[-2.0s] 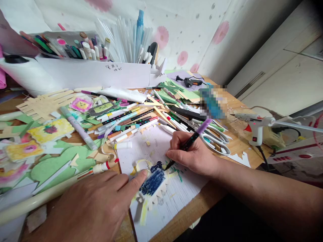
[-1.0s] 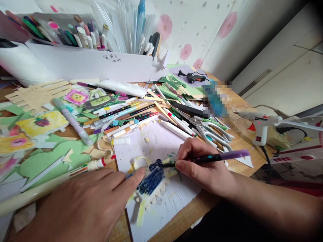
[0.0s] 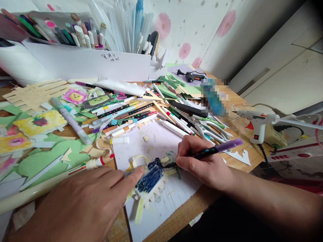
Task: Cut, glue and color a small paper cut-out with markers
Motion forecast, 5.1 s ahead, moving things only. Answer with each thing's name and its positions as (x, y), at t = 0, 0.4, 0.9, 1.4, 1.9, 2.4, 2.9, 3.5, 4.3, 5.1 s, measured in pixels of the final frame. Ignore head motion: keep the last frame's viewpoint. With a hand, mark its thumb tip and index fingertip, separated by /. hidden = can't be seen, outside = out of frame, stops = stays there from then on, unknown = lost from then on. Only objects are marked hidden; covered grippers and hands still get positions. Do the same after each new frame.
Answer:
black marker with purple end: (205, 153) (204, 152) (204, 153) (202, 153) (203, 149) (204, 150) (214, 151) (212, 169) (209, 169) (212, 169)
right hand: (176, 160)/(186, 163) (176, 158)/(187, 161) (176, 158)/(185, 161) (177, 160)/(187, 161) (177, 158)/(188, 159) (177, 159)/(187, 160) (186, 153)/(193, 156) (182, 174)/(191, 176) (180, 175)/(190, 176) (182, 174)/(193, 176)

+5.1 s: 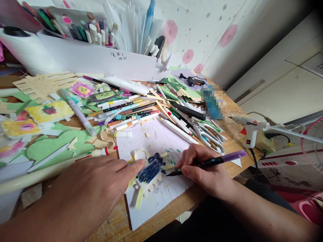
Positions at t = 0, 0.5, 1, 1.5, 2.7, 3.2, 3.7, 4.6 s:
black marker with purple end: (207, 163) (206, 171) (207, 175) (206, 174) (207, 203) (204, 213) (211, 208) (208, 182)
left hand: (117, 175)/(144, 165) (118, 177)/(143, 166) (119, 175)/(142, 164) (120, 174)/(143, 165) (122, 179)/(143, 168) (121, 179)/(142, 168) unknown
right hand: (180, 167)/(189, 170) (176, 173)/(186, 176) (176, 175)/(186, 178) (176, 176)/(185, 179) (169, 193)/(178, 202) (170, 198)/(177, 208) (175, 195)/(182, 204) (175, 180)/(183, 186)

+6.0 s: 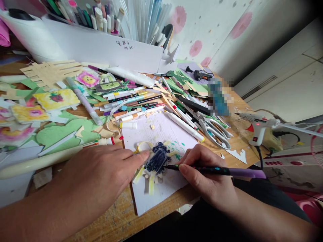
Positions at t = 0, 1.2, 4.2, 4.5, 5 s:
black marker with purple end: (215, 171) (213, 177) (208, 185) (206, 180) (209, 181)
right hand: (180, 166)/(189, 173) (180, 171)/(191, 179) (174, 182)/(186, 187) (174, 176)/(185, 183) (173, 177)/(183, 183)

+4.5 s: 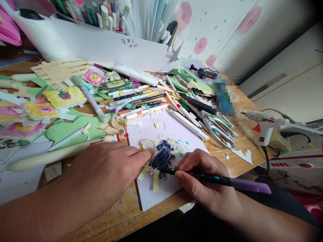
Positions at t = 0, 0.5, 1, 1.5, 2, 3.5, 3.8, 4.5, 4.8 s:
black marker with purple end: (212, 179) (215, 180) (211, 180) (207, 179) (202, 200) (216, 175) (214, 176) (217, 168) (217, 169)
left hand: (134, 164)/(147, 160) (135, 162)/(148, 158) (137, 162)/(147, 161) (139, 162)/(143, 164) (136, 161)/(150, 157) (140, 162)/(142, 166) unknown
right hand: (179, 174)/(190, 181) (178, 175)/(188, 181) (174, 174)/(184, 179) (171, 174)/(182, 181) (170, 184)/(174, 193) (178, 169)/(186, 173) (179, 170)/(188, 175) (177, 163)/(186, 169) (176, 162)/(185, 169)

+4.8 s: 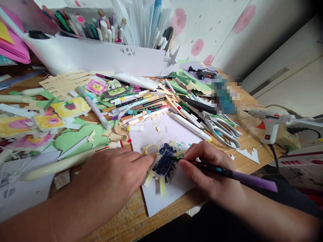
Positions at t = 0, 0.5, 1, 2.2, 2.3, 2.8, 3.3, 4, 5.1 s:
black marker with purple end: (221, 171) (214, 178) (215, 190) (229, 181) (225, 184) (227, 189) (226, 192) (219, 188) (216, 160)
left hand: (143, 164)/(147, 166) (144, 164)/(150, 164) (146, 163)/(148, 165) (146, 163)/(151, 161) (146, 163)/(152, 161) (145, 163)/(153, 160) (146, 162)/(152, 160) (144, 164)/(149, 164) (133, 171)/(155, 161)
right hand: (180, 166)/(189, 173) (175, 170)/(184, 176) (176, 173)/(183, 175) (186, 170)/(195, 176) (186, 171)/(195, 177) (187, 179)/(197, 183) (184, 180)/(194, 185) (182, 172)/(191, 178) (182, 153)/(190, 158)

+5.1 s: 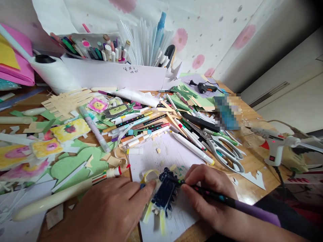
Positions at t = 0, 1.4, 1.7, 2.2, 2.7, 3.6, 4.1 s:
black marker with purple end: (221, 198) (229, 194) (228, 197) (236, 197) (229, 193) (231, 197) (234, 194)
left hand: (133, 200)/(156, 188) (137, 194)/(157, 185) (139, 193)/(157, 184) (140, 193)/(155, 186) (138, 196)/(154, 186) stops
right hand: (185, 184)/(193, 192) (190, 185)/(199, 193) (192, 189)/(203, 198) (193, 185)/(203, 195) (193, 183)/(201, 192) (194, 185)/(202, 193) (195, 184)/(204, 194)

